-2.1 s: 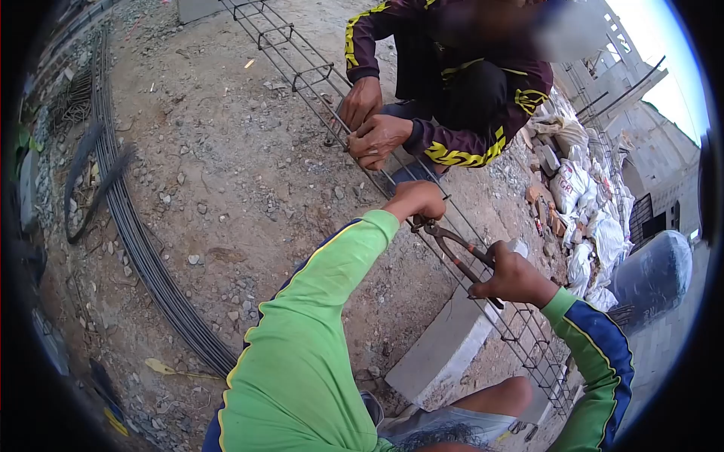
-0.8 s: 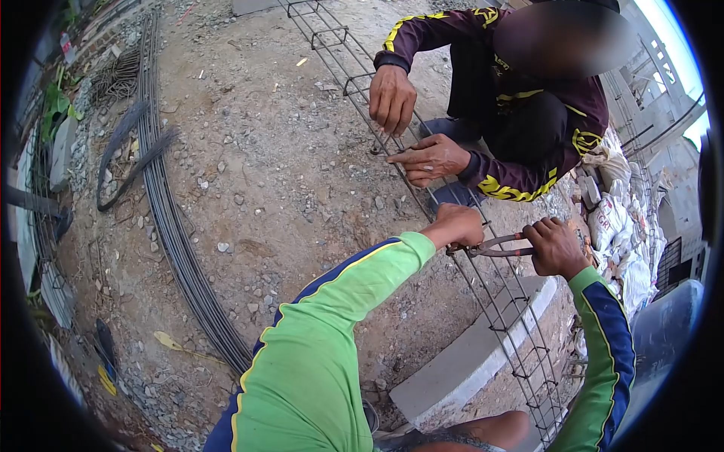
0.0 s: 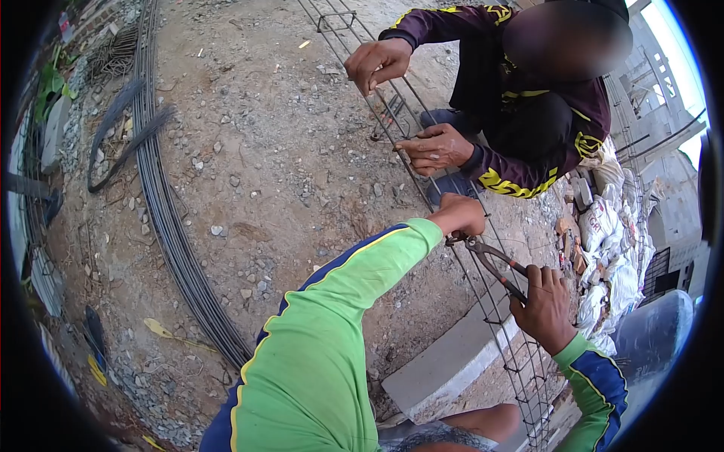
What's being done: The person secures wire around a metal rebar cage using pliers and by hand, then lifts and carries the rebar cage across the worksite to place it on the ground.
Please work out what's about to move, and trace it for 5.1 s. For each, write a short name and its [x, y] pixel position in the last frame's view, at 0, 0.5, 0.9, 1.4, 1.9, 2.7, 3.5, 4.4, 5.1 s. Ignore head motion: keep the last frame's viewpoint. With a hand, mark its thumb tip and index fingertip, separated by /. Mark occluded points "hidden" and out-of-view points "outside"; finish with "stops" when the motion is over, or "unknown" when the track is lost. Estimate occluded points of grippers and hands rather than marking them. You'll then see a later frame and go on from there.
pincer pliers with black and orange handles: [499, 267] [493, 273] [494, 271] [501, 259] [503, 247] [502, 241] [504, 233] [497, 266] [502, 248]
left hand: [473, 227]/[463, 225] [479, 240]/[461, 228] [485, 243]/[463, 227] [486, 242]/[462, 225] [482, 230]/[460, 230] [463, 227]/[461, 233] stops
right hand: [514, 304]/[528, 274] [518, 282]/[505, 305] [507, 316]/[528, 294] [535, 276]/[542, 252] [541, 262]/[538, 247] [541, 244]/[532, 231] [541, 232]/[531, 218] [516, 309]/[525, 282] [529, 259]/[525, 244]

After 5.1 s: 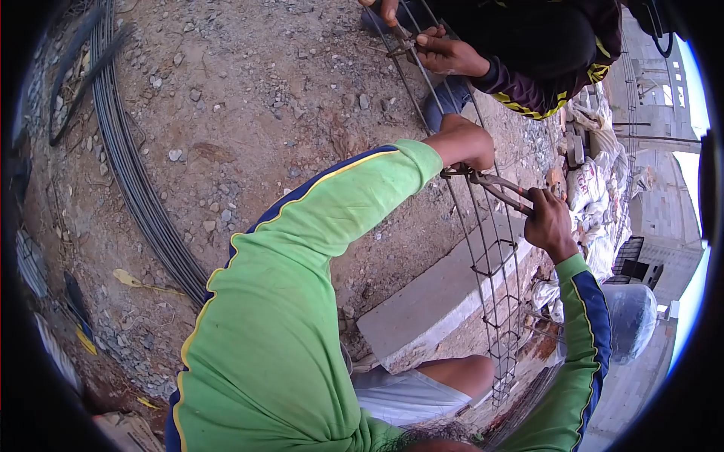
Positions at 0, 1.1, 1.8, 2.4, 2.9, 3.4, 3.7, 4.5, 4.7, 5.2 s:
pincer pliers with black and orange handles: [505, 192] [497, 211] [523, 222] [509, 219] [509, 228] [480, 289] [508, 310] [518, 335] [499, 338] [448, 325]
left hand: [469, 158]/[461, 164] [505, 270]/[517, 264] [527, 222]/[549, 194] [525, 227]/[542, 211] [518, 239]/[530, 224] [462, 293]/[466, 287] [553, 270]/[556, 253] [529, 260]/[524, 264] [550, 227]/[555, 218] [548, 250]/[549, 247]
right hand: [534, 211]/[531, 194] [517, 260]/[522, 242] [541, 251]/[565, 228] [527, 264]/[532, 266] [523, 257]/[511, 273] [462, 320]/[460, 310] [487, 334]/[470, 326] [509, 364]/[502, 336] [483, 366]/[490, 349] [427, 357]/[455, 341]

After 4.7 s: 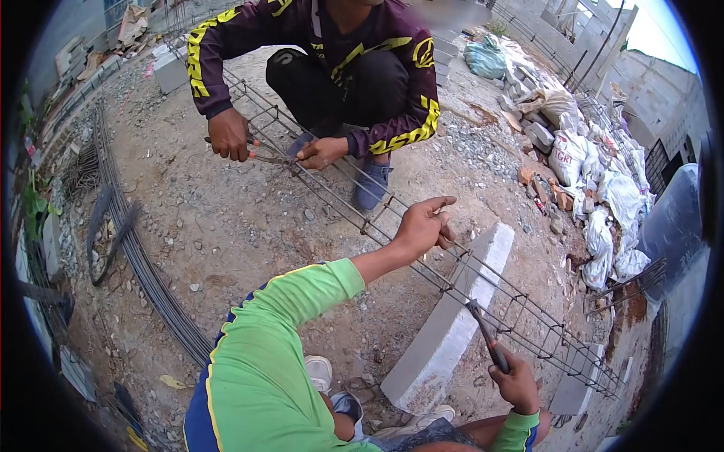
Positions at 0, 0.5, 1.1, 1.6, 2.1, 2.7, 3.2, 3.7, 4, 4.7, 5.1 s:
pincer pliers with black and orange handles: [488, 333] [457, 352] stops
short piece of thin tie wire: [461, 239] [460, 230] [493, 322] [484, 314] [493, 316] [500, 318] [497, 325] [483, 315] [465, 322] [476, 333] [505, 309]
left hand: [447, 213]/[456, 204] [461, 231]/[470, 228] [493, 318]/[502, 314] [486, 304]/[487, 299] [487, 306]/[492, 303] [489, 310]/[496, 299] [502, 308]/[503, 311] [489, 270]/[493, 274] [481, 267]/[485, 271] [500, 281]/[502, 287] [516, 270]/[518, 281]
right hand: [489, 368]/[494, 350] [450, 389]/[478, 364] [490, 329]/[477, 326] [483, 323]/[470, 325] [495, 329]/[483, 328] [504, 334]/[491, 335] [500, 336]/[485, 337] [486, 334]/[469, 335] [462, 345]/[451, 357] [456, 367]/[448, 373] [494, 330]/[486, 333]

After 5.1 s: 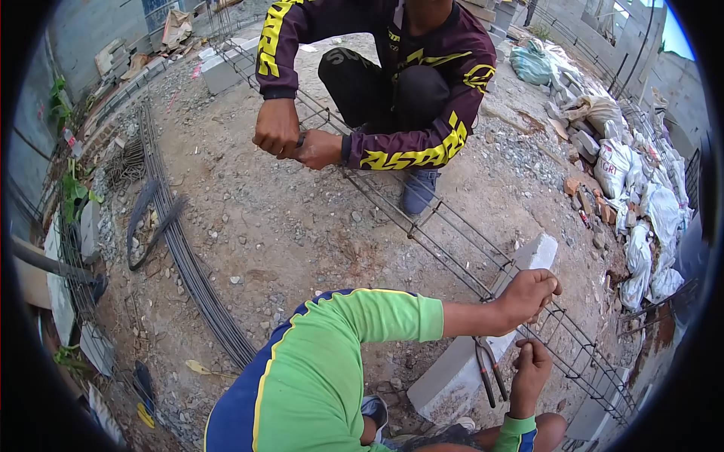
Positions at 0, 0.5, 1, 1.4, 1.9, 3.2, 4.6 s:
short piece of thin tie wire: [541, 322] [513, 337] [521, 325] [540, 327] [536, 341] [546, 308] [543, 340]
left hand: [555, 282]/[556, 293] [548, 284]/[550, 288] [540, 274]/[541, 275] [542, 268]/[548, 277] [546, 279]/[549, 289] [544, 251]/[547, 260] [528, 251]/[520, 248]
right hand: [527, 343]/[519, 346] [493, 362]/[488, 362] [503, 358]/[500, 357] [528, 357]/[520, 363] [519, 377]/[505, 384] [552, 345]/[536, 345] [545, 353]/[539, 355]

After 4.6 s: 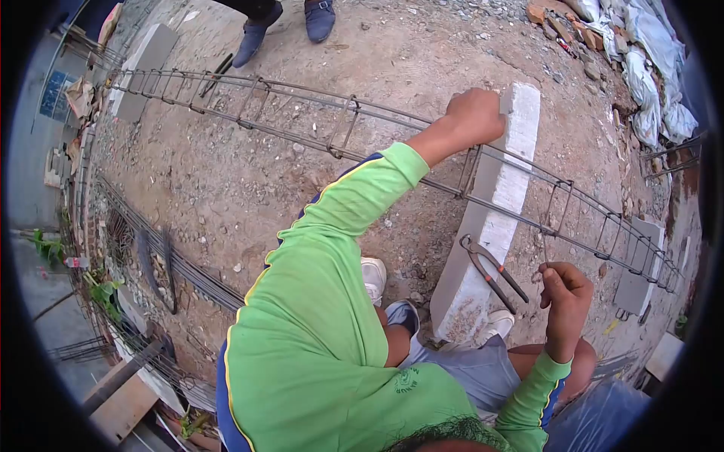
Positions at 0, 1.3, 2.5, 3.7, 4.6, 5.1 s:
short piece of thin tie wire: [544, 249] [478, 147] [487, 146] [479, 143] [482, 121] [491, 128]
left hand: [496, 119]/[486, 116] [488, 128]/[477, 131] [481, 132]/[480, 127] [480, 131]/[481, 126] [490, 138]/[482, 89] [488, 138]/[484, 91]
right hand: [549, 269]/[543, 270] [481, 163]/[483, 172] [489, 161]/[491, 156] [486, 165]/[484, 165] [495, 116]/[486, 109] [509, 130]/[509, 126]

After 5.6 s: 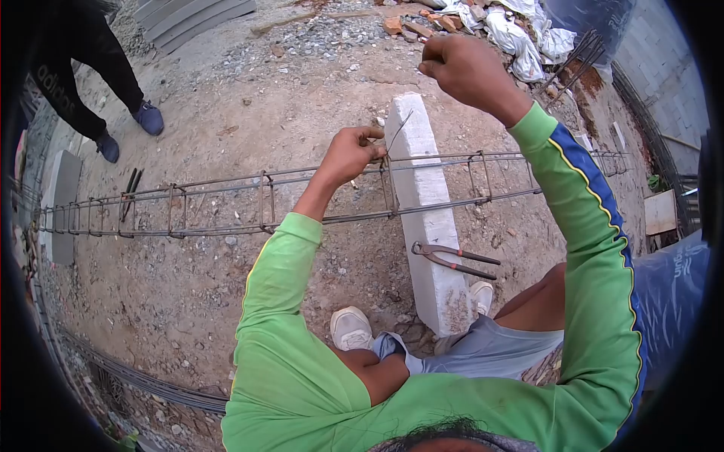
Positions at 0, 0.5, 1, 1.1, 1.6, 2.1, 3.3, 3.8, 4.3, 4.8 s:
pincer pliers with black and orange handles: [452, 258] [452, 258] [439, 130] [430, 117] [406, 110] [408, 106] [369, 132] [369, 146] [370, 142] [371, 148]
short piece of thin tie wire: [397, 133] [404, 133] [404, 133] [404, 133] [396, 152] hidden [376, 173] [375, 179] [382, 178] [384, 180]
left hand: [383, 150]/[381, 135] [381, 113]/[389, 107] [387, 126]/[397, 119] [384, 129]/[394, 118] [393, 140]/[396, 137] [406, 148]/[403, 134] [388, 175]/[370, 170] [396, 187]/[379, 166] [396, 185]/[382, 167] [395, 184]/[383, 171]
right hand: [425, 73]/[431, 72] [472, 282]/[469, 252] [473, 104]/[451, 104] [461, 90]/[435, 94] [428, 74]/[392, 85] [414, 80]/[410, 74] [356, 90]/[355, 97] [355, 119]/[354, 122] [349, 108]/[348, 117] [352, 119]/[352, 128]

